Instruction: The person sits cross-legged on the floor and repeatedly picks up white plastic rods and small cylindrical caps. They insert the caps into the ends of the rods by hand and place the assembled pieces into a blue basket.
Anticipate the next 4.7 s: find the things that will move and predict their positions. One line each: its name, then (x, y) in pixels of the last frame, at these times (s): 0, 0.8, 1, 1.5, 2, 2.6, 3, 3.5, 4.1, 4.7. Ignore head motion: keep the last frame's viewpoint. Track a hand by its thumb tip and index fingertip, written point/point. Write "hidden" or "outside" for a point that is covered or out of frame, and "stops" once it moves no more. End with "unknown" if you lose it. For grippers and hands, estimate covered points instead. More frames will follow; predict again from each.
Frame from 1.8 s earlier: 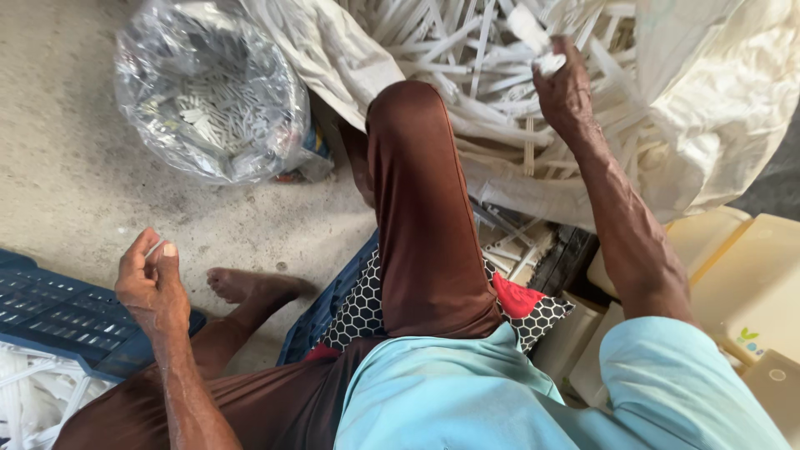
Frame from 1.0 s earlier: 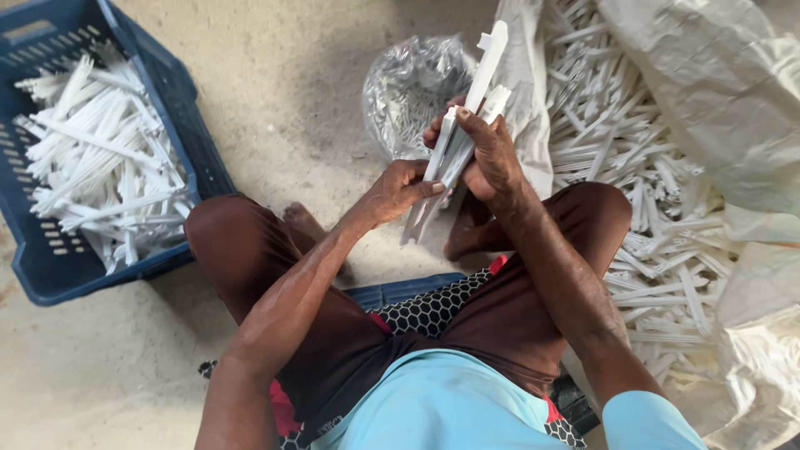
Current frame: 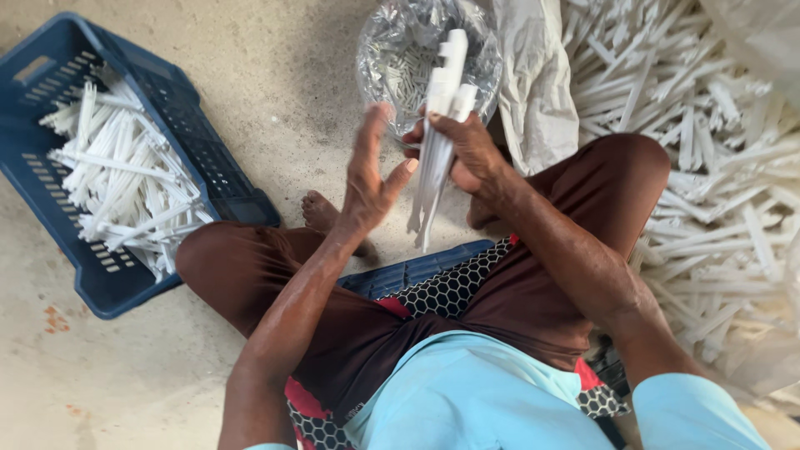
bunch of white plastic rods: (438, 135) (334, 151) (344, 169) (375, 224) (368, 177) (353, 155) (354, 159) (357, 161) (359, 166) (368, 156)
handful of small white cylindrical caps: hidden hidden hidden hidden hidden (463, 96) (462, 120) (460, 127) (459, 130) (464, 134)
left hand: (405, 162)/(386, 119) (333, 124)/(325, 111) (356, 147)/(348, 137) (383, 202)/(392, 196) (371, 190)/(360, 165) (370, 140)/(360, 131) (379, 148)/(376, 138) (378, 149)/(379, 133) (385, 157)/(380, 140) (389, 167)/(380, 143)
right hand: (431, 121)/(425, 115) (403, 140)/(400, 127) (434, 98)/(432, 97) (396, 132)/(394, 123) (406, 102)/(403, 93) (462, 73)/(452, 81) (463, 102)/(456, 99) (456, 110)/(455, 103) (453, 118)/(462, 117) (459, 105)/(457, 109)

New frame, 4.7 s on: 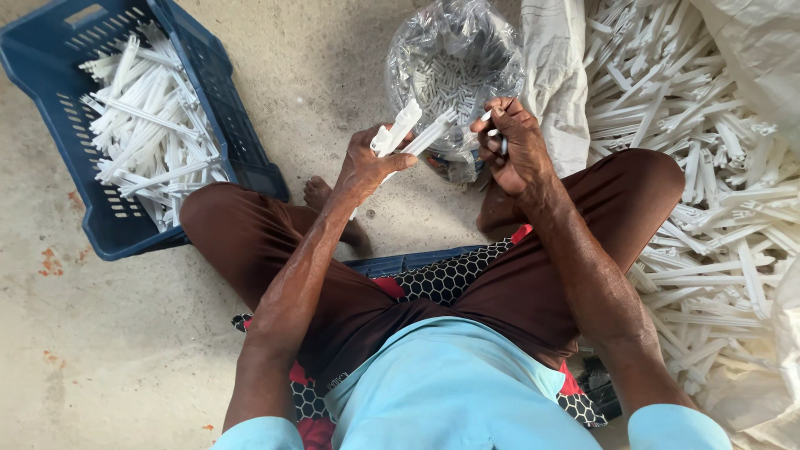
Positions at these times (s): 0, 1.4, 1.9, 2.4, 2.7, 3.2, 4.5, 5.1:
bunch of white plastic rods: (394, 146) (402, 155) (403, 158) (399, 153) (398, 155) (399, 158) stops
left hand: (414, 160)/(407, 135) (419, 165)/(411, 160) (420, 167)/(413, 158) (415, 164)/(413, 154) (416, 165)/(413, 154) (419, 168)/(409, 162) stops
right hand: (496, 104)/(492, 108) (466, 129)/(469, 130) (467, 129)/(474, 143) (489, 115)/(482, 124) (462, 133)/(469, 133) (469, 132)/(474, 152) (464, 146)/(472, 152) (462, 141)/(470, 156)

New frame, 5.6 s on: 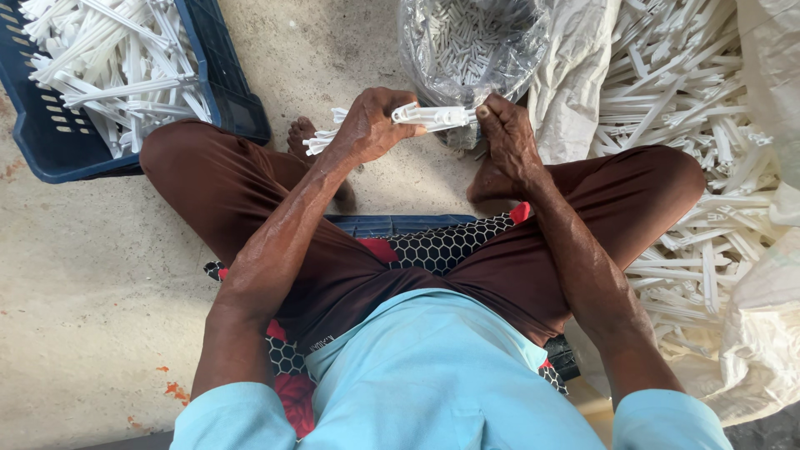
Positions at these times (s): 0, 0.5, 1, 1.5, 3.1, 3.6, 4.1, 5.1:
handful of small white cylindrical caps: hidden hidden hidden hidden hidden (510, 143) (500, 137) (521, 116)
right hand: (479, 111)/(481, 128) (479, 109)/(485, 120) (477, 113)/(486, 112) (477, 105)/(482, 119) (471, 95)/(476, 125) (498, 116)/(493, 118) (497, 105)/(490, 109) (529, 77)/(522, 86)

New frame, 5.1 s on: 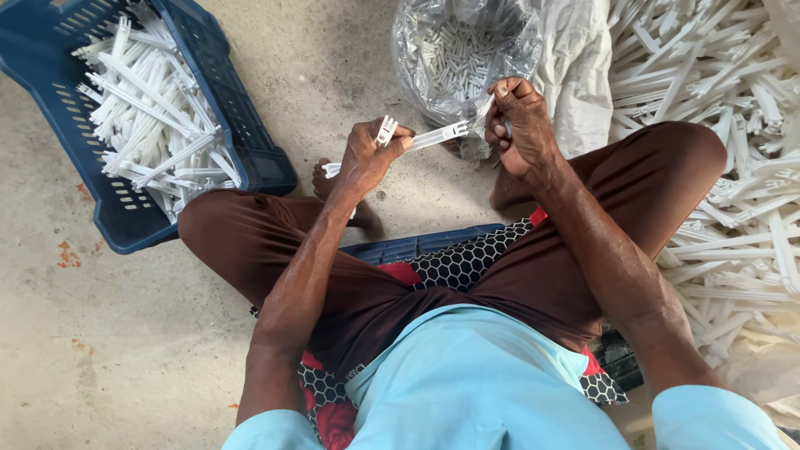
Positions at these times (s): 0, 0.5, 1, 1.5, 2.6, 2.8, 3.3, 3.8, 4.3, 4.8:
handful of small white cylindrical caps: (502, 120) (487, 110) (471, 116) hidden hidden hidden hidden hidden hidden hidden
right hand: (501, 84)/(498, 93) (484, 102)/(485, 99) (467, 120)/(469, 111) (463, 121)/(468, 120) (464, 131)/(473, 131) (463, 128)/(473, 132) (461, 128)/(476, 132) (460, 120)/(472, 130) (463, 117)/(474, 141) (465, 119)/(473, 119)

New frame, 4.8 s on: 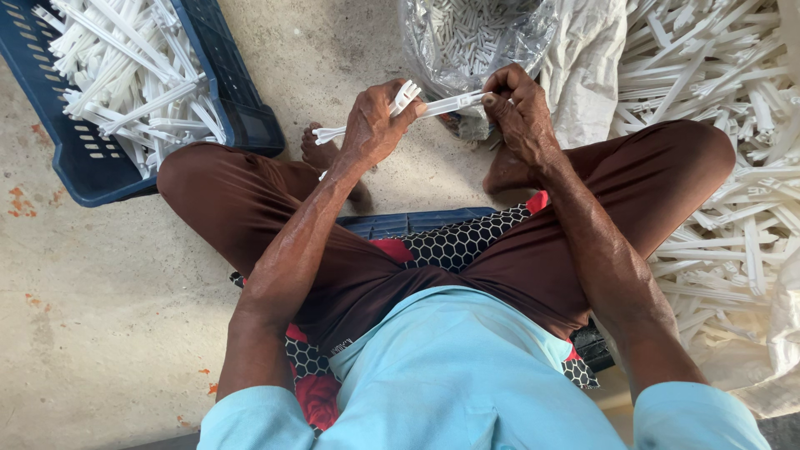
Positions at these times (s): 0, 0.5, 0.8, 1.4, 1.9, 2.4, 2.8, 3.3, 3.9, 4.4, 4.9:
right hand: (483, 93)/(489, 94) (482, 89)/(490, 113) (483, 89)/(491, 106) (477, 99)/(490, 106) (490, 91)/(491, 104) (488, 88)/(488, 108) stops

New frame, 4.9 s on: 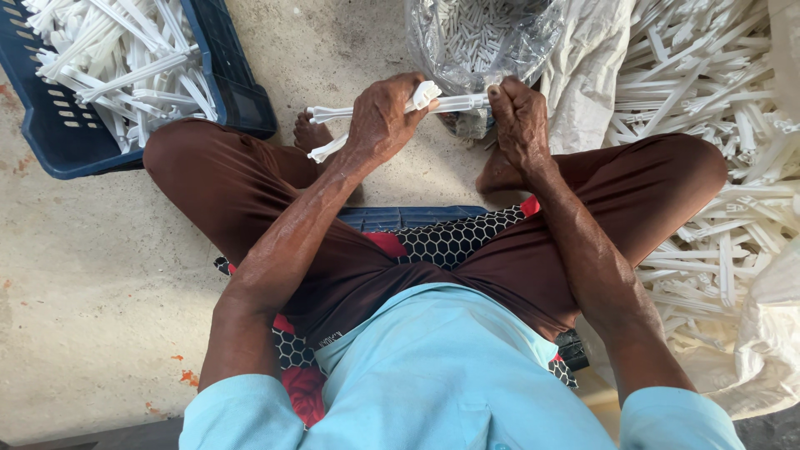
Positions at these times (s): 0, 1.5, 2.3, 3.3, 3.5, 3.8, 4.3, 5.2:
bunch of white plastic rods: (409, 105) (411, 107) (411, 102) (330, 83) (311, 79) (280, 71) (426, 78) (413, 114)
handful of small white cylindrical caps: hidden hidden hidden (503, 151) (485, 151) (491, 111) (529, 111) (509, 117)
left hand: (436, 104)/(426, 93) (432, 105)/(427, 95) (435, 101)/(428, 92) (197, 21)/(177, 11) (162, 23)/(143, 14) (280, 23)/(269, 8) (426, 87)/(430, 59) (449, 108)/(448, 103)
right hand: (490, 85)/(498, 109) (486, 83)/(497, 105) (491, 87)/(499, 102) (496, 122)/(491, 128) (483, 133)/(479, 130) (495, 102)/(494, 96) (533, 86)/(531, 86) (505, 79)/(505, 86)

